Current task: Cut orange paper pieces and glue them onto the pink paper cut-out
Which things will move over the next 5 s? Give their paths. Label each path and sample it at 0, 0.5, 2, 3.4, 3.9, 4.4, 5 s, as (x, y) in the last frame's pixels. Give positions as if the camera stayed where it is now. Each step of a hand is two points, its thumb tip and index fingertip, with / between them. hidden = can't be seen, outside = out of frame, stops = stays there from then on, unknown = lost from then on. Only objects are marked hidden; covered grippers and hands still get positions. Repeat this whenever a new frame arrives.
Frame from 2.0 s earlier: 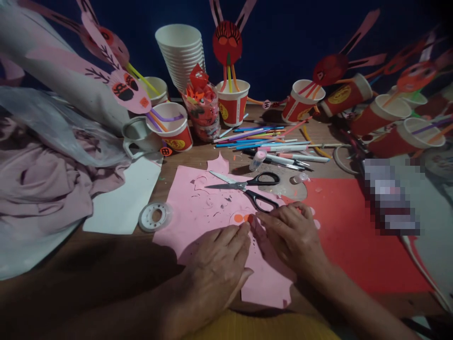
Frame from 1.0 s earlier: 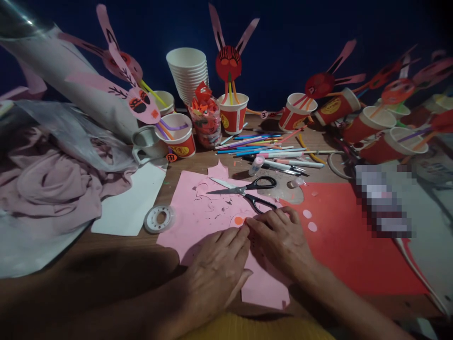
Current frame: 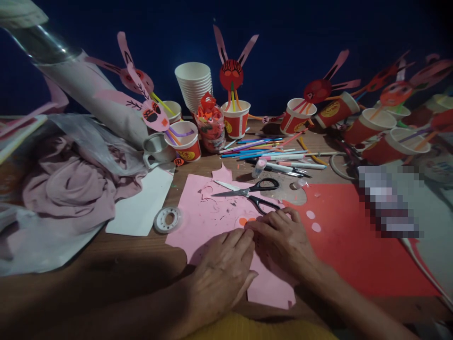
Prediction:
right hand: (261, 229)/(250, 226) (273, 229)/(263, 228) (252, 233)/(242, 226) (252, 232)/(242, 223) (262, 227)/(252, 225) (259, 231)/(252, 228) (259, 232)/(252, 228)

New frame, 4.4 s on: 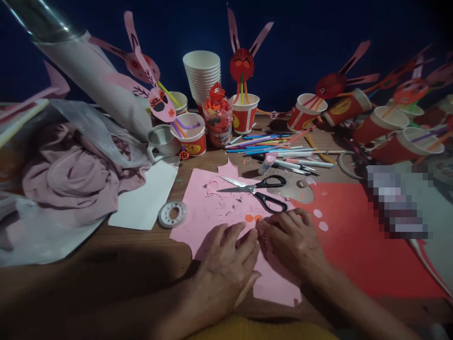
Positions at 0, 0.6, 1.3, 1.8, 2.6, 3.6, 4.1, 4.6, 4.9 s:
right hand: (266, 228)/(259, 225) (266, 229)/(259, 225) (266, 229)/(259, 225) (268, 228)/(259, 225) (269, 229)/(259, 226) (266, 229)/(257, 224) (266, 229)/(257, 224) (275, 227)/(263, 222) (277, 227)/(265, 225)

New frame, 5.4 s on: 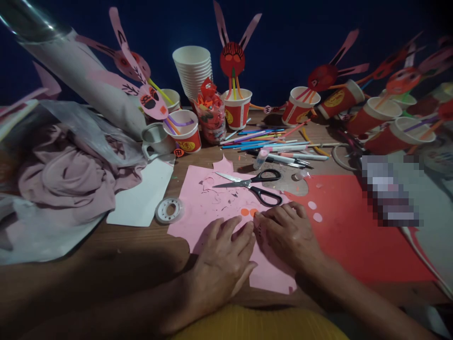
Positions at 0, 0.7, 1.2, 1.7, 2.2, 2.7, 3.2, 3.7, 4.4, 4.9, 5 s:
pink paper cut-out with two orange circles: (249, 216) (249, 216) (249, 216) (251, 218) (242, 220) (244, 219) (250, 223) (250, 222) (247, 226) stops
left hand: (258, 262)/(256, 235) (258, 261)/(257, 237) (255, 263)/(258, 239) (231, 223)/(244, 220) (229, 213)/(234, 202) (233, 210)/(231, 196) (245, 221)/(243, 207) (249, 224)/(246, 229) (240, 267)/(246, 260) (242, 257)/(246, 242) (241, 259)/(247, 241)
right hand: (263, 221)/(257, 221) (286, 205)/(276, 201) (282, 206)/(272, 205) (256, 224)/(249, 210) (252, 220)/(247, 209) (247, 227)/(244, 212) (262, 228)/(256, 218) (274, 227)/(265, 224) (263, 217)/(260, 225) (269, 211)/(262, 214) (280, 210)/(270, 210)

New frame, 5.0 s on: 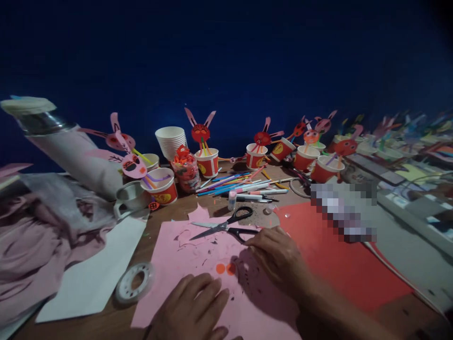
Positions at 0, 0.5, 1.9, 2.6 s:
right hand: (254, 245)/(246, 248) (265, 194)/(260, 196) (271, 194)/(268, 198) (275, 190)/(271, 193)

